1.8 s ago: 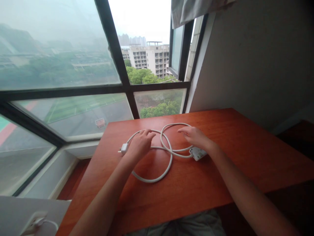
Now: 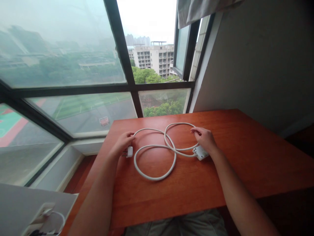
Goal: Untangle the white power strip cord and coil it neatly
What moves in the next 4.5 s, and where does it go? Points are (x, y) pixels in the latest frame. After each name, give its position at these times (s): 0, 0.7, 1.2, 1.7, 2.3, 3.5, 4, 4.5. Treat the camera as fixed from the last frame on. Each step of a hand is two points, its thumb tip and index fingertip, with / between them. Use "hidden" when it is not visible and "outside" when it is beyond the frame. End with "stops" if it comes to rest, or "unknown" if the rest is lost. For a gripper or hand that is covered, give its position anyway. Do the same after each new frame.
white power strip with cord: (172, 149) (171, 148) (173, 147) (173, 140) (178, 140) (177, 136) (175, 138) (173, 137)
left hand: (136, 139)/(137, 138) (127, 129)/(128, 130) (127, 125)/(131, 125) (143, 131)/(145, 129) (148, 132)/(150, 133) (139, 127)/(140, 131) (148, 141)/(144, 147) (135, 133)/(135, 138)
right hand: (194, 133)/(189, 132) (182, 141)/(176, 138) (170, 141)/(171, 145) (175, 125)/(172, 126) (181, 124)/(178, 128) (157, 139)/(158, 142) (167, 134)/(169, 124) (169, 132)/(167, 132)

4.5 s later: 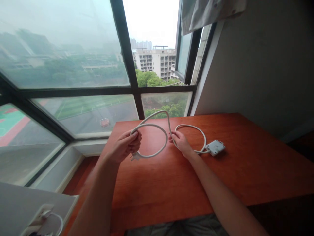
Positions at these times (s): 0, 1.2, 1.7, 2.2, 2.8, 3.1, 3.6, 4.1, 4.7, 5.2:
white power strip with cord: (175, 139) (176, 141) (178, 140) (179, 142) (185, 146) (184, 146) (178, 148) (182, 147) (181, 142) (175, 141)
left hand: (139, 135)/(138, 139) (140, 135)/(143, 140) (151, 134)/(144, 125) (163, 148)/(158, 150) (167, 139)/(164, 142) (168, 141)/(166, 146) (157, 134)/(156, 139) (153, 132)/(154, 137) (156, 139)/(155, 143) (154, 136)/(154, 142)
right hand: (171, 134)/(169, 134) (158, 143)/(163, 139) (166, 137)/(169, 135) (172, 131)/(169, 134) (167, 134)/(163, 134) (167, 137)/(163, 137) (182, 142)/(180, 143) (214, 132)/(204, 131) (210, 115)/(206, 119) (197, 116)/(197, 117)

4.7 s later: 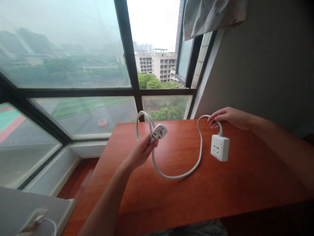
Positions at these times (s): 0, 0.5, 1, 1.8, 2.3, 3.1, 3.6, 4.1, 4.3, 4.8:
white power strip with cord: (183, 146) (176, 144) (181, 150) (161, 154) (161, 155) (164, 149) (149, 135) (149, 138) (154, 140) (152, 136)
left hand: (158, 142)/(156, 146) (156, 139)/(155, 144) (157, 139)/(157, 145) (132, 127)/(132, 132) (129, 127)/(130, 130) (142, 118)/(143, 122) (113, 112)/(114, 120) (110, 133)/(109, 145) (115, 140)/(115, 152) (111, 138)/(110, 149)
right hand: (211, 118)/(207, 122) (198, 119)/(198, 120) (191, 115)/(188, 113) (173, 140)/(173, 140) (160, 207)/(156, 203) (162, 206)/(158, 209) (161, 154)/(160, 155) (166, 137)/(168, 141) (169, 135)/(172, 138) (181, 117)/(181, 119)

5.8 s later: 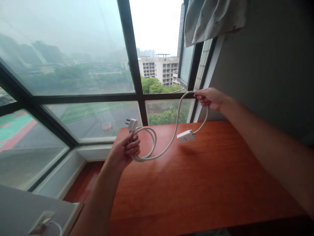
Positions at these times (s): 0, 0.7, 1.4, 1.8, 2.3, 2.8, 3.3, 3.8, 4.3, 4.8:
white power strip with cord: (167, 134) (169, 135) (154, 134) (149, 136) (164, 138) (163, 136) (163, 146) (162, 151) (162, 153) (168, 152)
left hand: (135, 134)/(134, 140) (154, 124)/(155, 128) (140, 120)/(142, 122) (122, 120)/(124, 133) (150, 137)/(147, 144) (144, 130)/(141, 139) (146, 133)/(142, 141) (145, 135)/(141, 140) (147, 134)/(146, 138) (162, 139)/(160, 144)
right hand: (193, 92)/(196, 96) (176, 108)/(170, 105) (161, 160)/(153, 154) (179, 156)/(178, 160) (188, 132)/(187, 133) (190, 138)/(188, 132) (189, 158)/(186, 153) (190, 167)/(184, 161) (193, 162)/(187, 165) (169, 143)/(168, 145)

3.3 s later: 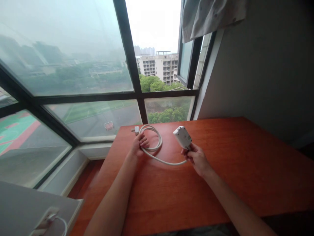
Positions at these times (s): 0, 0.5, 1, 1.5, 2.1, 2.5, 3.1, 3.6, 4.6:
white power strip with cord: (162, 144) (161, 149) (161, 151) (167, 150) (166, 151) (166, 152) (170, 154) (171, 153) (171, 151)
left hand: (145, 132)/(141, 140) (144, 134)/(140, 138) (146, 132)/(145, 137) (160, 138)/(159, 143) (161, 143)/(160, 145) (162, 143)/(160, 146) (159, 143)/(157, 144) stops
right hand: (188, 156)/(184, 151) (188, 164)/(182, 158) (191, 159)/(186, 163) (168, 141)/(167, 143) (170, 142)/(169, 138) (168, 141)/(168, 140) (174, 144)/(174, 141) (178, 145)/(178, 145) (180, 140)/(180, 139)

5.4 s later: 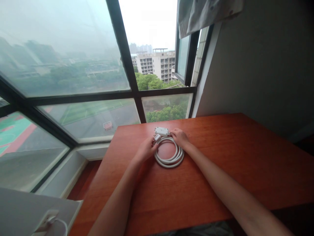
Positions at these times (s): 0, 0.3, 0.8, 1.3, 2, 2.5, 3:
white power strip with cord: (168, 148) (168, 148) (169, 148) (200, 143) (210, 143) stops
left hand: (158, 145)/(158, 144) (158, 144)/(156, 145) (160, 150)/(159, 145) (190, 143)/(190, 136) (205, 154)/(203, 148) (214, 159)/(212, 156) (212, 158)/(214, 154)
right hand: (172, 134)/(170, 134) (170, 141)/(171, 134) (174, 141)/(173, 136) (204, 136)/(203, 132) (215, 139)/(216, 133) unknown

